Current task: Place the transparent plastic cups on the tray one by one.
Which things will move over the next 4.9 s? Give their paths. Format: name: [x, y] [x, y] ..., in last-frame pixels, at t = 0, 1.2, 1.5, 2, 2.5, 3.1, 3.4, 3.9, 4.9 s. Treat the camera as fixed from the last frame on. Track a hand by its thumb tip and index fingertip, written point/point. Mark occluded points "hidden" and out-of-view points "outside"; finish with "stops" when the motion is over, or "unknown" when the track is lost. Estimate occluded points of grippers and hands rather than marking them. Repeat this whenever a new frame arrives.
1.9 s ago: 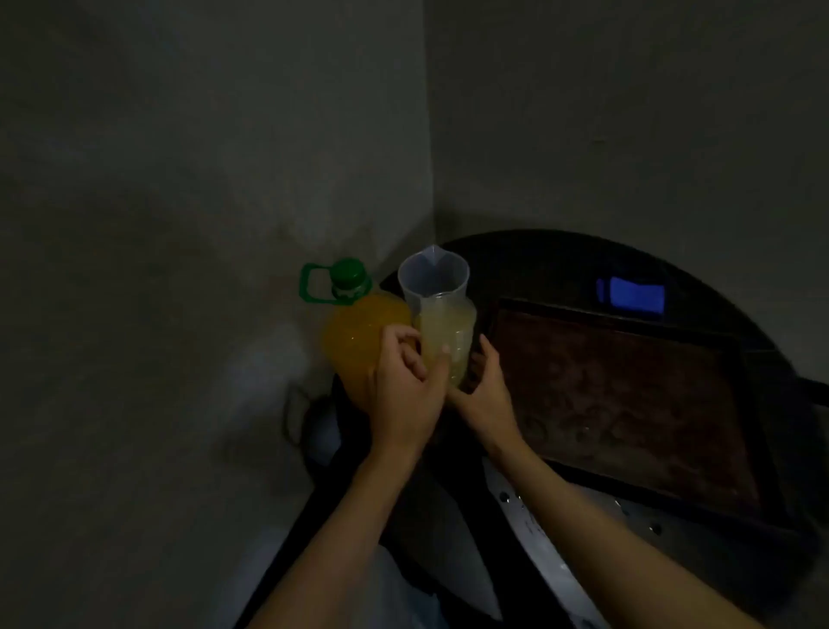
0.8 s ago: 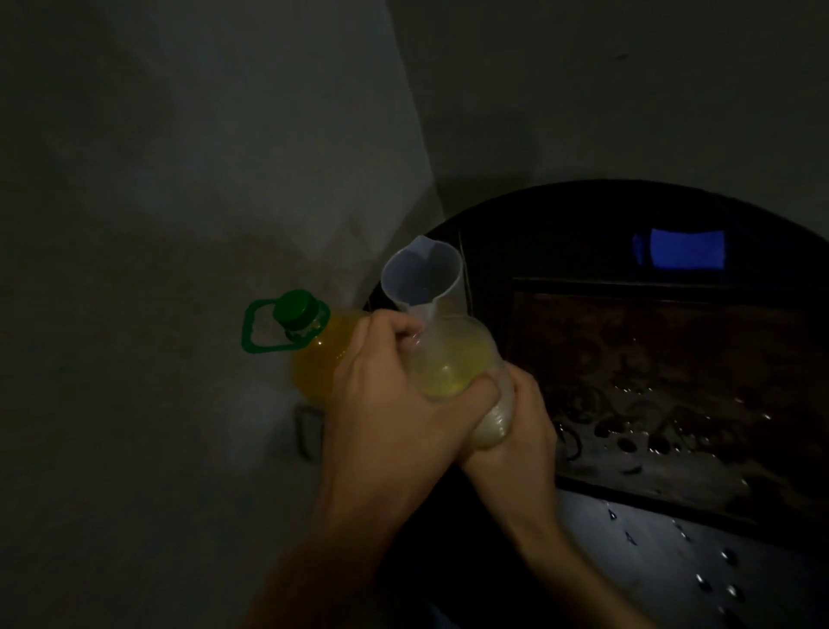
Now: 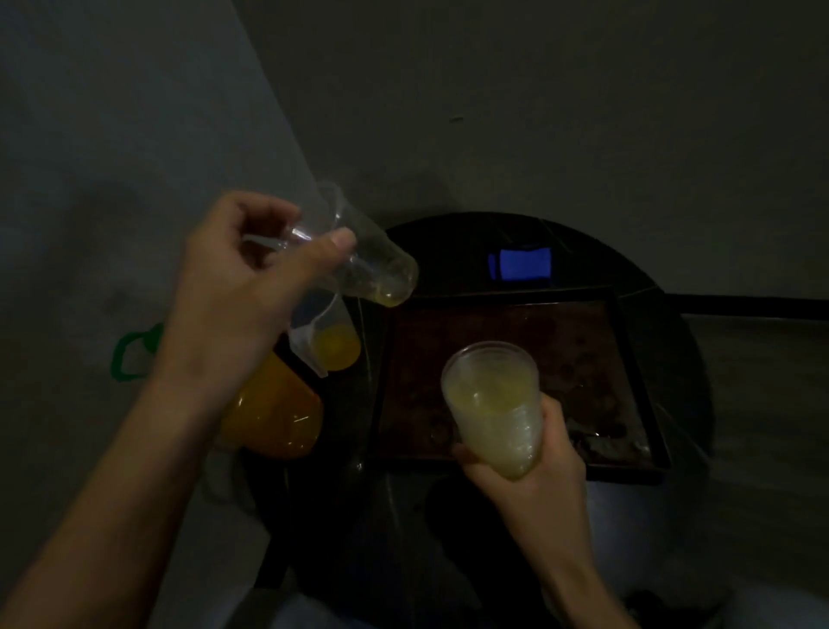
stack of transparent plastic cups: [495, 410] [544, 305] [535, 310] [518, 333] [524, 335] [527, 340] [552, 329] [566, 324] [554, 330]
transparent plastic cup: [360, 254] [407, 304] [406, 304] hidden hidden [410, 306] stops
transparent plastic cup: hidden hidden hidden hidden hidden [495, 234] [449, 233] [456, 297] [454, 302]
left hand: [346, 225]/[307, 212] [419, 310]/[391, 277] [423, 305]/[389, 277] [534, 266]/[516, 228] [537, 284]/[514, 256] [499, 222]/[475, 203] [452, 233]/[429, 204] [464, 316]/[450, 266] [460, 320]/[450, 272]
right hand: [453, 463]/[502, 392] [513, 320]/[542, 286] [503, 324]/[532, 290] [484, 345]/[509, 309] [489, 346]/[514, 307] [493, 348]/[520, 312] [520, 329]/[544, 299] [538, 324]/[556, 292] [525, 328]/[546, 300]

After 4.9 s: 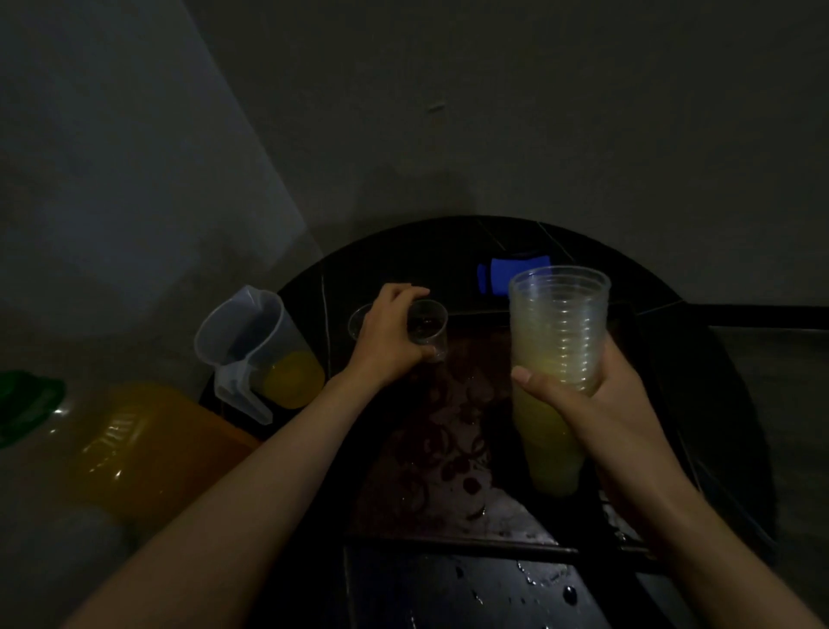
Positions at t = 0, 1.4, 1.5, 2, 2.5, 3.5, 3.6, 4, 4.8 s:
stack of transparent plastic cups: [557, 376] [574, 381] [572, 383] [589, 392] [614, 381] [644, 380] [643, 380] [641, 381] [642, 395]
transparent plastic cup: hidden hidden hidden [558, 249] [475, 274] [481, 328] [480, 328] [503, 328] [503, 328]
left hand: [439, 349]/[426, 290] [589, 305]/[573, 245] [583, 308]/[574, 243] [553, 215]/[538, 157] [470, 262]/[446, 215] [493, 341]/[490, 288] [494, 341]/[490, 289] [555, 265]/[554, 261] [650, 324]/[638, 289]
right hand: [515, 374]/[544, 333] [531, 398]/[562, 348] [530, 399]/[561, 349] [541, 394]/[590, 315] [574, 374]/[639, 281] [614, 379]/[683, 281] [614, 379]/[679, 281] [606, 378]/[683, 275] [596, 399]/[671, 304]

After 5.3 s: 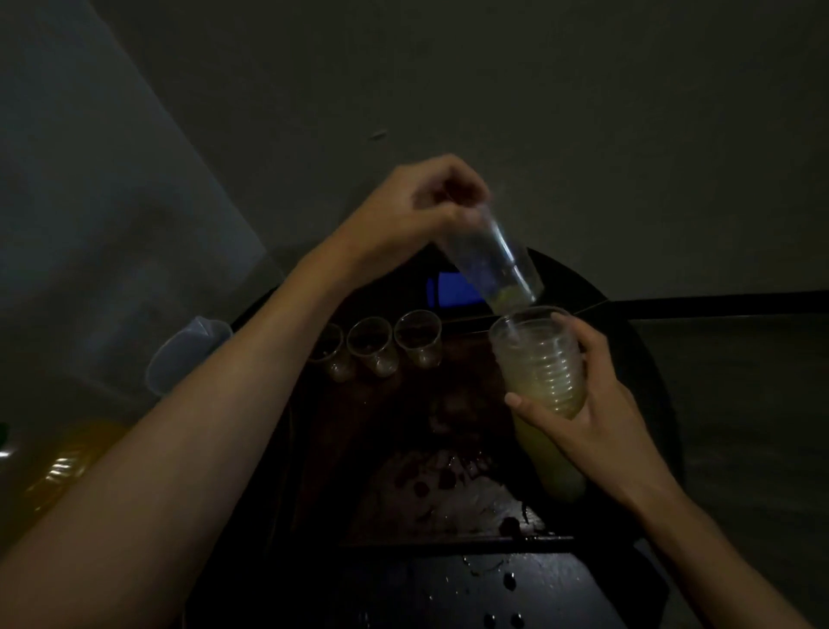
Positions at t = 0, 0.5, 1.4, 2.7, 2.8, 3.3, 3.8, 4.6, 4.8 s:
stack of transparent plastic cups: [544, 399] [608, 371] [621, 365] [597, 380] [595, 387] [611, 389] [633, 390] [678, 373] [676, 374]
transparent plastic cup: [494, 261] [472, 313] [479, 326] stops
transparent plastic cup: hidden hidden hidden hidden hidden hidden [570, 217] [540, 315] [540, 321]
left hand: [482, 220]/[483, 204] [482, 327]/[469, 281] [484, 338]/[477, 293] [564, 274]/[569, 271] [603, 294]/[587, 272] [635, 316]/[607, 288] [569, 193]/[550, 168] [541, 340]/[538, 277] [540, 349]/[542, 290]
right hand: [512, 407]/[559, 309] [589, 363]/[643, 278] [601, 355]/[659, 271] [571, 359]/[613, 287] [561, 370]/[605, 296] [570, 377]/[622, 293] [596, 369]/[648, 288] [646, 345]/[715, 274] [642, 345]/[710, 274]

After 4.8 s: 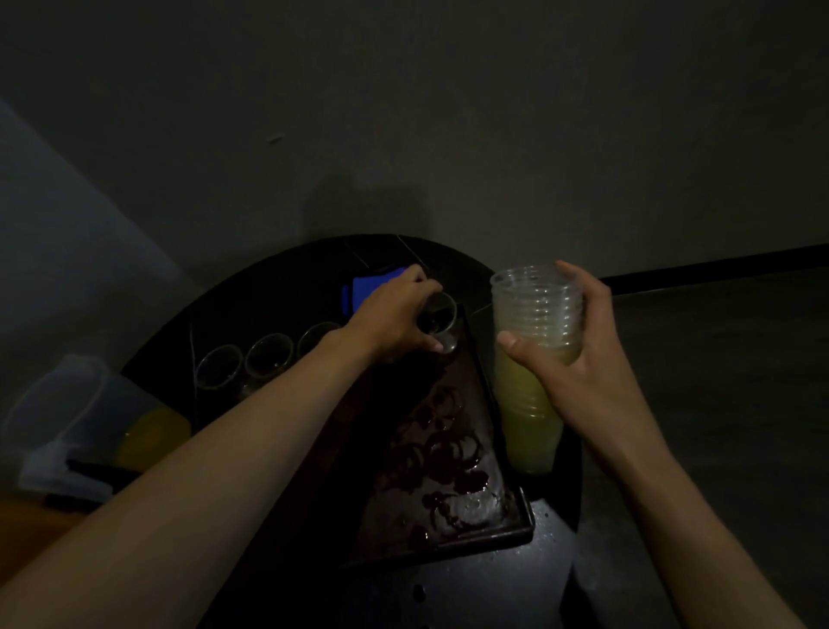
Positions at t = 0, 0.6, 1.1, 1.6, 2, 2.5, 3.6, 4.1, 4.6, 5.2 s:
stack of transparent plastic cups: [534, 367] [535, 366] [459, 388] [290, 453] [306, 457] [305, 456] [312, 454] [302, 460] [294, 479] [300, 486]
transparent plastic cup: hidden hidden hidden [241, 370] [107, 372] [166, 425] [198, 430] [197, 439] stops
left hand: [441, 349]/[441, 288] [443, 348]/[446, 277] [402, 222]/[422, 243] [271, 341]/[271, 321] [153, 358]/[140, 315] [209, 430]/[182, 378] [229, 420]/[196, 380] [189, 371]/[179, 365] [278, 405]/[276, 385] [260, 363]/[241, 343]
right hand: [501, 341]/[556, 265] [504, 338]/[558, 263] [426, 366]/[462, 276] [252, 439]/[271, 350] [269, 437]/[294, 343] [270, 438]/[294, 346] [282, 434]/[304, 344] [268, 442]/[297, 345] [263, 465]/[273, 389] [256, 475]/[284, 390]

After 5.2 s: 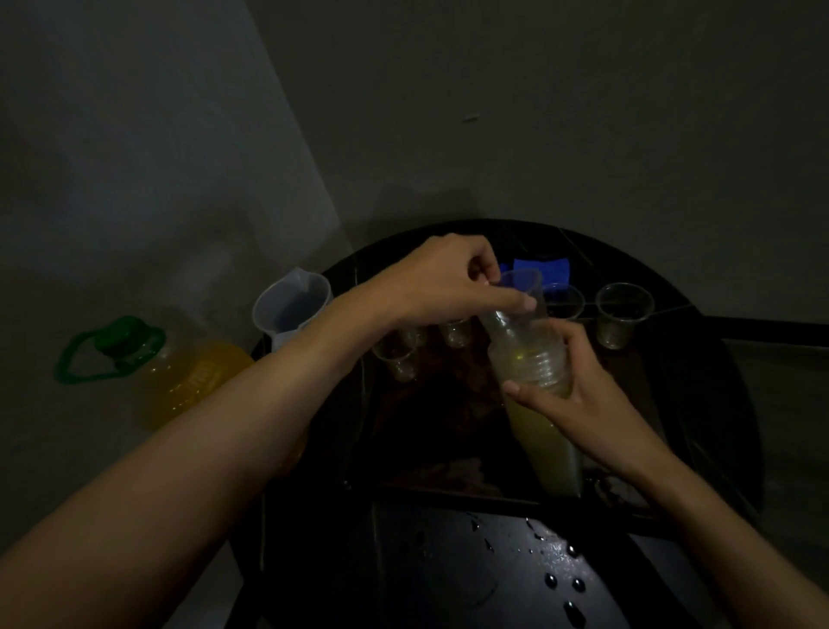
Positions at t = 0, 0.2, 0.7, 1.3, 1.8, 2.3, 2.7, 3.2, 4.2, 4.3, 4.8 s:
stack of transparent plastic cups: [540, 411] [544, 403] [555, 396] [571, 390] [574, 391] [573, 392] [575, 401] [588, 410] [645, 405] stops
transparent plastic cup: [518, 315] [500, 282] [448, 330] [451, 357] [451, 356] [454, 364] stops
left hand: [528, 300]/[495, 282] [500, 269]/[475, 247] [459, 345]/[436, 290] [468, 373]/[442, 308] [466, 366]/[438, 309] [467, 307]/[452, 304] [562, 315]/[547, 309] [581, 344]/[553, 326] [518, 366]/[487, 317] [515, 367]/[484, 320] [513, 371]/[484, 323]
right hand: [508, 390]/[529, 329] [515, 385]/[536, 320] [530, 374]/[553, 306] [549, 365]/[570, 299] [551, 368]/[573, 298] [551, 363]/[571, 300] [544, 367]/[567, 308] [555, 378]/[565, 323] [613, 353]/[643, 308] [611, 352]/[641, 307] [618, 352]/[637, 300]

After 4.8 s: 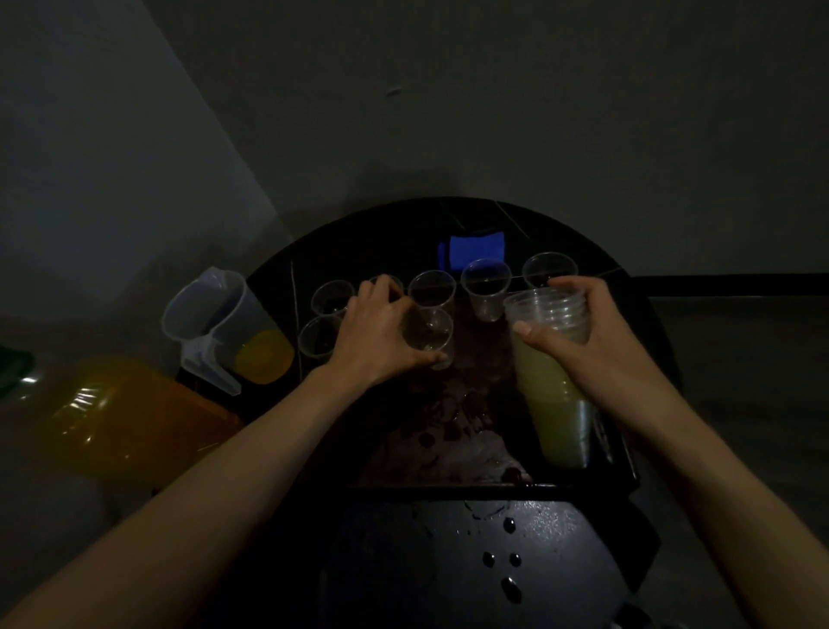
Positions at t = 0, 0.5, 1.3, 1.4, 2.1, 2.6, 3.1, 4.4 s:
stack of transparent plastic cups: [553, 376] [555, 378] [545, 381] [542, 385] [552, 370] [556, 369] [556, 380] [619, 351]
transparent plastic cup: hidden hidden hidden hidden hidden hidden [534, 270] [497, 338]
left hand: [446, 355]/[417, 308] [445, 354]/[415, 309] [483, 270]/[487, 288] [523, 298]/[517, 305] [568, 303]/[523, 292] [571, 297]/[525, 282] [537, 251]/[510, 246] [508, 346]/[486, 282]
right hand: [524, 328]/[549, 271] [528, 330]/[548, 273] [511, 331]/[537, 291] [508, 342]/[527, 299] [518, 339]/[530, 281] [519, 339]/[536, 276] [516, 356]/[536, 296] [591, 301]/[625, 250]

